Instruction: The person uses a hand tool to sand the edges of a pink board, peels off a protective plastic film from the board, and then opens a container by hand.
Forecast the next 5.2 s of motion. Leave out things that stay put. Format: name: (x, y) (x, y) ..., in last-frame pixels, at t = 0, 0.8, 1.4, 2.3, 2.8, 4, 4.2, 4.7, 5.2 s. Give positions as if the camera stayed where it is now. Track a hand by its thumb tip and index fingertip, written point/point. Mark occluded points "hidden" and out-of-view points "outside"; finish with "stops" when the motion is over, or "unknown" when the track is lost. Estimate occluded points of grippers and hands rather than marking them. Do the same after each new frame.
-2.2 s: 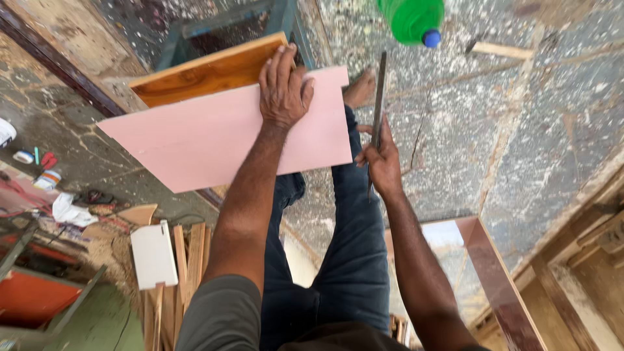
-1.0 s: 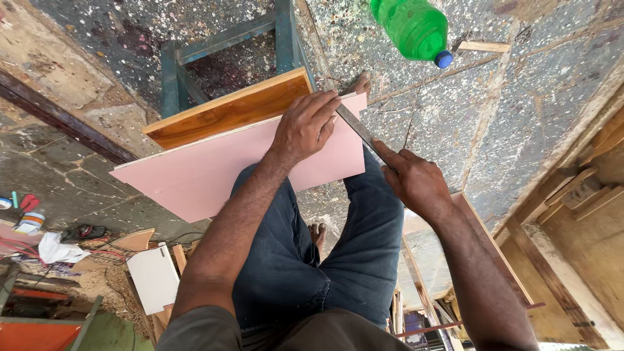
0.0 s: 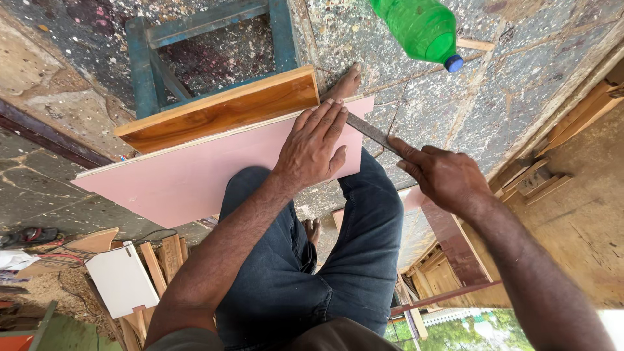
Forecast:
flat metal file: (378, 137) (379, 123) (379, 132) (387, 134) (373, 135) (391, 135) (372, 137) (359, 134) (368, 109)
left hand: (344, 146)/(341, 110) (352, 141)/(336, 96) (361, 143)/(343, 103) (373, 71)/(366, 79) (363, 71)/(358, 89) (365, 52)/(360, 32) (367, 103)/(370, 93) (357, 105)/(363, 96) (337, 119)/(332, 103)
right hand: (400, 168)/(390, 139) (398, 146)/(391, 122) (399, 158)/(389, 134) (400, 159)/(395, 137) (386, 154)/(382, 137) (391, 149)/(381, 135) (372, 164)/(369, 144) (351, 166)/(354, 142) (366, 128)/(365, 110)

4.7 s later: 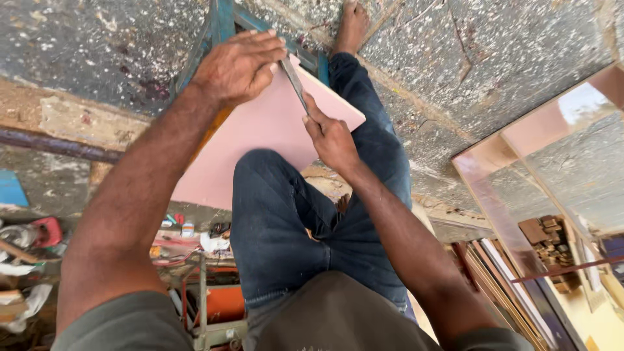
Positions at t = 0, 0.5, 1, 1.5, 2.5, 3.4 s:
pink laminated board: (261, 132) (261, 132) (261, 132) (261, 132) (261, 132) (251, 154)
flat metal file: (298, 90) (312, 55) (302, 94) (305, 88) (310, 65) (311, 51)
left hand: (268, 68)/(279, 52) (268, 87)/(271, 71) (273, 82)/(279, 61) (276, 65)/(275, 56) (274, 39)/(269, 16) (263, 164)/(228, 184)
right hand: (308, 124)/(308, 97) (321, 75)/(320, 55) (313, 125)/(310, 99) (318, 118)/(315, 88) (320, 87)/(319, 60) (324, 75)/(309, 52)

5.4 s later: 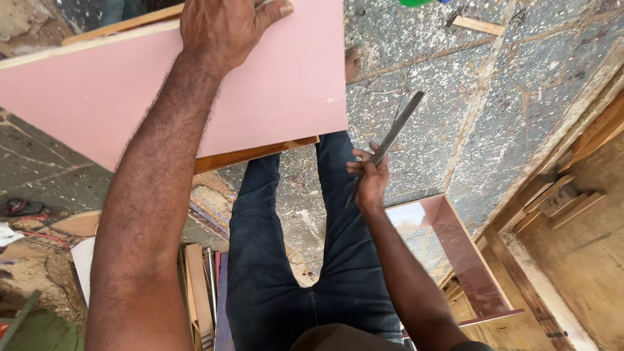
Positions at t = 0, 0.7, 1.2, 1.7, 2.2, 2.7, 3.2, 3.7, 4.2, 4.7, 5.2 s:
pink laminated board: (210, 88) (253, 62) (304, 71) (321, 92) stops
flat metal file: (388, 141) (346, 106) (339, 110) (346, 119) (332, 133) (341, 106) (336, 121) (341, 130) (336, 127) (371, 138) (371, 137)
left hand: (285, 20)/(270, 3) (308, 88)/(309, 34) (311, 83)/(318, 28) (345, 117)/(348, 94) (332, 121)/(334, 93) (332, 120)/(328, 99) (339, 109)/(333, 92) (341, 114)/(330, 99) (338, 111)/(332, 92) (344, 119)/(342, 119) (349, 101)/(347, 97)
right hand: (365, 158)/(372, 143) (344, 147)/(355, 116) (332, 140)/(345, 114) (341, 149)/(348, 128) (327, 149)/(333, 134) (327, 136)/(329, 120) (342, 142)/(342, 126) (344, 152)/(347, 133) (340, 147)/(340, 130) (367, 148)/(369, 138) (365, 155)/(365, 143)

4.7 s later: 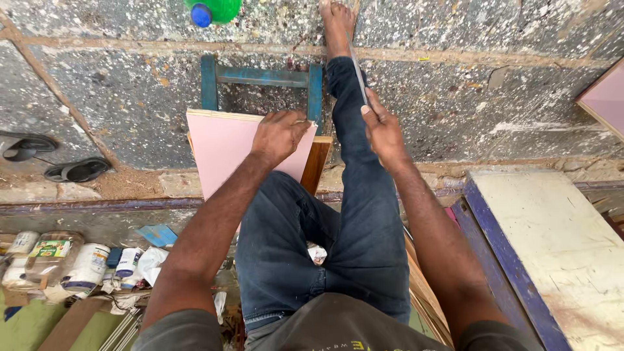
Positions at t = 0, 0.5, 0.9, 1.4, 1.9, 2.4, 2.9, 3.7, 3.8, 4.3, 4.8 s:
pink laminated board: (246, 164) (246, 164) (246, 164) (246, 164) (246, 164) (236, 162) (218, 170) (219, 173) (227, 165) (229, 175) (245, 192)
flat metal file: (364, 93) (352, 100) (350, 100) (355, 101) (352, 92) (218, 135) (213, 109) (306, 103) (322, 86) (338, 107) (307, 101)
left hand: (304, 128)/(307, 124) (297, 109)/(293, 108) (315, 130)/(315, 124) (282, 107)/(274, 95) (200, 119)/(194, 108) (183, 121)/(197, 125) (184, 117)/(200, 123) (182, 116)/(194, 120) (182, 117)/(193, 121) (182, 143)/(169, 145) (229, 195)/(215, 204)
right hand: (363, 109)/(367, 89) (355, 126)/(359, 106) (352, 127)/(357, 107) (354, 125)/(360, 105) (353, 127)/(360, 104) (244, 166)/(234, 136) (222, 131)/(220, 107) (311, 117)/(311, 95) (325, 119)/(328, 99) (335, 133)/(332, 119) (304, 124)/(299, 101)

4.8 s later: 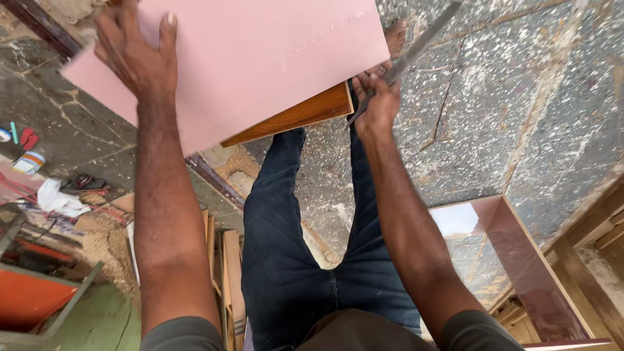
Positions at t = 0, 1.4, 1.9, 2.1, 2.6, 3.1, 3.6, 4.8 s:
pink laminated board: (234, 54) (303, 58) (306, 25) (293, 17) (293, 18) (288, 7) stops
flat metal file: (400, 66) outside outside outside outside outside outside outside
left hand: (172, 25)/(130, 5) (272, 88)/(236, 84) (276, 15)/outside (280, 11)/outside (288, 13)/outside outside outside outside
right hand: (373, 78)/(384, 58) outside (391, 1)/outside (370, 15)/outside outside outside outside outside

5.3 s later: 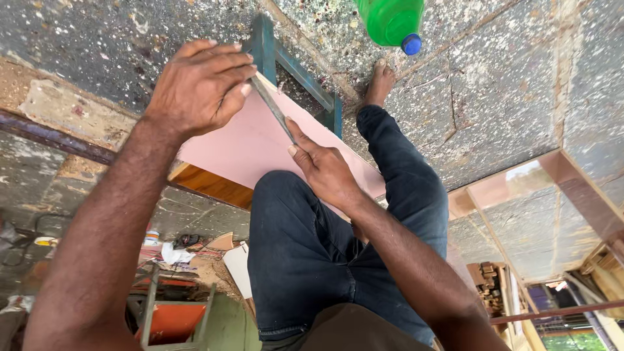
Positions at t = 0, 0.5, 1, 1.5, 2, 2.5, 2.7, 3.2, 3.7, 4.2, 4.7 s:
flat metal file: (279, 115) (273, 88) (281, 104) (269, 80) (279, 95) (287, 101) (283, 119) (273, 100) (288, 91) (300, 127) (312, 145)
left hand: (245, 84)/(249, 68) (240, 60)/(244, 46) (229, 69)/(246, 53) (236, 57)/(242, 42) (268, 71)/(246, 65) (262, 68)/(263, 48) (255, 88)/(256, 71) (253, 68)/(251, 52) (275, 74)/(256, 61) (289, 108)/(274, 90) (302, 128)/(288, 105)
right hand: (290, 148)/(288, 114) (285, 124)/(285, 93) (291, 129)/(292, 98) (282, 118)/(282, 87) (289, 126)/(287, 94) (297, 130)/(296, 98) (297, 145)/(295, 114) (290, 130)/(286, 107) (289, 123)/(288, 93) (309, 152)/(311, 132) (323, 170)/(323, 143)

